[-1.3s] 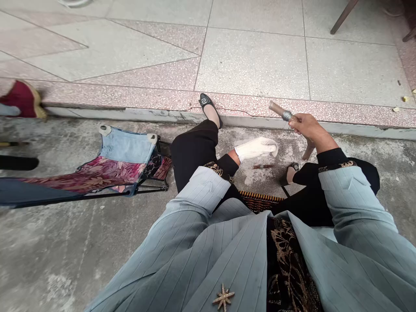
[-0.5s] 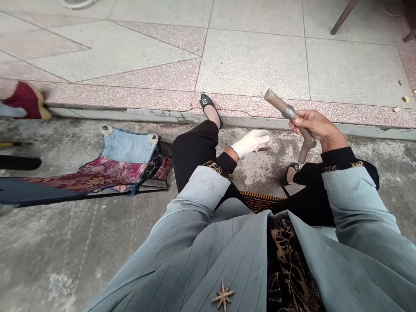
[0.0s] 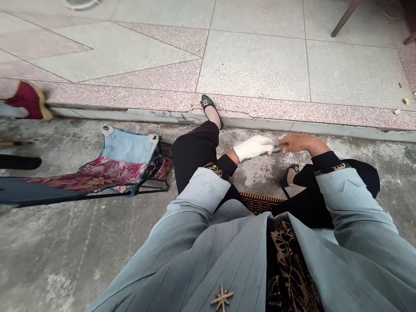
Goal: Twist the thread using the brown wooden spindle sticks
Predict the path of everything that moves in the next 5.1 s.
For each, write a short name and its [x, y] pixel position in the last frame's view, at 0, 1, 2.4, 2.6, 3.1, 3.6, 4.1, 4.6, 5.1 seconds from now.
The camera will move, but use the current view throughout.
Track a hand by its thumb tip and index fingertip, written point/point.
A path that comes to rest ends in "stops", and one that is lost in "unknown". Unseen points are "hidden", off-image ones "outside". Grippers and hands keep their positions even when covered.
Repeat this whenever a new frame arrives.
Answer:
bent wooden stick wound with grey thread: [282, 147] [283, 146] [293, 126] [291, 124] [278, 157] [273, 145] [261, 160] [274, 143] [269, 156]
thin dark brown spindle stick: [257, 155] [249, 164] [248, 164] [248, 167] [238, 174] [237, 177] [241, 174] stops
left hand: [273, 149]/[269, 153] [273, 151]/[269, 155] [272, 143]/[268, 149] [272, 153]/[269, 157] [262, 148]/[260, 151] [262, 159]/[263, 153] [250, 162]/[249, 164] [257, 160]/[254, 163] [261, 166]/[259, 168]
right hand: [282, 152]/[281, 151] [284, 151]/[284, 149] [289, 131]/[288, 131] [284, 127]/[285, 127] [277, 167]/[265, 158] [269, 148]/[269, 145] [263, 165]/[259, 162] [269, 144]/[268, 139] [269, 161]/[265, 156]

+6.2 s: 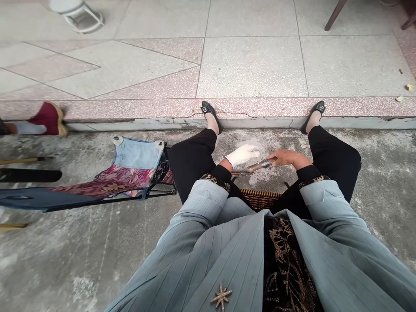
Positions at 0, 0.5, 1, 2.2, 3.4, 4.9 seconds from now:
bent wooden stick wound with grey thread: hidden [280, 141] [271, 162] [267, 147] [272, 141] [267, 165]
thin dark brown spindle stick: [242, 172] [241, 172] [241, 172] [239, 172] [260, 168] [238, 177]
left hand: [260, 154]/[259, 158] [268, 159]/[264, 163] [262, 155]/[260, 158] [256, 146]/[255, 150] [259, 150]/[257, 153] [258, 157]/[255, 159]

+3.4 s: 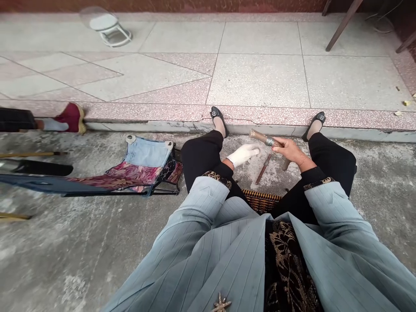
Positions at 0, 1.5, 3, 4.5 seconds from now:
bent wooden stick wound with grey thread: [276, 145] [270, 167] [279, 142] [276, 153]
thin dark brown spindle stick: [263, 170] [241, 178] [242, 176] [256, 172]
left hand: [263, 152]/[261, 156] [262, 159]/[259, 161] [268, 160]/[264, 165] [265, 157]/[262, 162]
right hand: [272, 149]/[269, 138] [273, 171]/[265, 169] [275, 144]/[273, 141] [276, 158]/[271, 153]

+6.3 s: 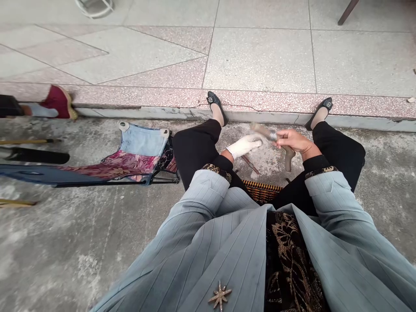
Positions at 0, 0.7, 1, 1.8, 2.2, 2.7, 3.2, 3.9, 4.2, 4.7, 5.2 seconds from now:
bent wooden stick wound with grey thread: [279, 139] [273, 154] [276, 141] [274, 155] [285, 128] [279, 134] [276, 143] [276, 140] [274, 152] [285, 128] [275, 152]
left hand: [265, 144]/[261, 148] [262, 142]/[260, 147] [264, 140]/[260, 145] [263, 146]/[263, 149] [264, 143]/[262, 148] [266, 149]/[264, 152] [263, 140]/[261, 145] [268, 152]/[264, 154] [265, 148]/[261, 151] [268, 150]/[264, 152] [263, 146]/[262, 148]
right hand: [278, 143]/[272, 140] [274, 160]/[268, 158] [274, 145]/[270, 145] [276, 159]/[272, 159] [281, 127]/[281, 128] [275, 136]/[275, 135] [274, 149]/[266, 145] [274, 145]/[272, 140] [275, 157]/[267, 153] [281, 126]/[280, 126] [276, 157]/[270, 153]

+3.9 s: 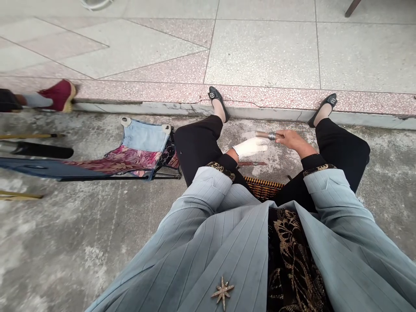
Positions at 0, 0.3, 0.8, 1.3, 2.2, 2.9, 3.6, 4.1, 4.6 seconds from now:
bent wooden stick wound with grey thread: [278, 137] [275, 149] [287, 124] [277, 149] [282, 131] [282, 136] [280, 139] [285, 132] [282, 121]
left hand: [269, 149]/[265, 151] [266, 145]/[263, 148] [270, 146]/[265, 149] [265, 143]/[264, 145] [270, 149]/[265, 152] [266, 137]/[264, 142] [268, 151]/[264, 155] [266, 137]/[264, 142] [265, 141]/[264, 143]
right hand: [276, 141]/[274, 137] [277, 154]/[269, 150] [283, 123]/[282, 122] [278, 153]/[272, 150] [280, 134]/[279, 130] [280, 137]/[274, 135] [279, 143]/[277, 141] [283, 134]/[277, 130] [277, 124]/[276, 115]

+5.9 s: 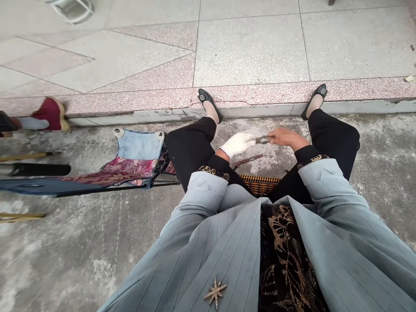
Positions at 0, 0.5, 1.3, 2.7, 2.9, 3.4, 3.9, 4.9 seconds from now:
bent wooden stick wound with grey thread: [268, 139] [275, 119] [271, 131] [275, 120] [272, 122] [267, 148] [276, 115] [279, 111]
thin dark brown spindle stick: [248, 159] [239, 157] stops
left hand: [255, 142]/[255, 144] [258, 138]/[256, 143] [255, 133]/[253, 138] [260, 136]/[255, 143] [259, 138]/[256, 143] [254, 140]/[253, 143] [257, 135]/[254, 142] [256, 134]/[254, 140]
right hand: [271, 144]/[266, 142] [272, 118]/[269, 117] [272, 135]/[261, 130] [270, 121]/[269, 114] [269, 127]/[267, 118] [271, 153]/[263, 152] [273, 116]/[270, 114] [277, 113]/[273, 111]

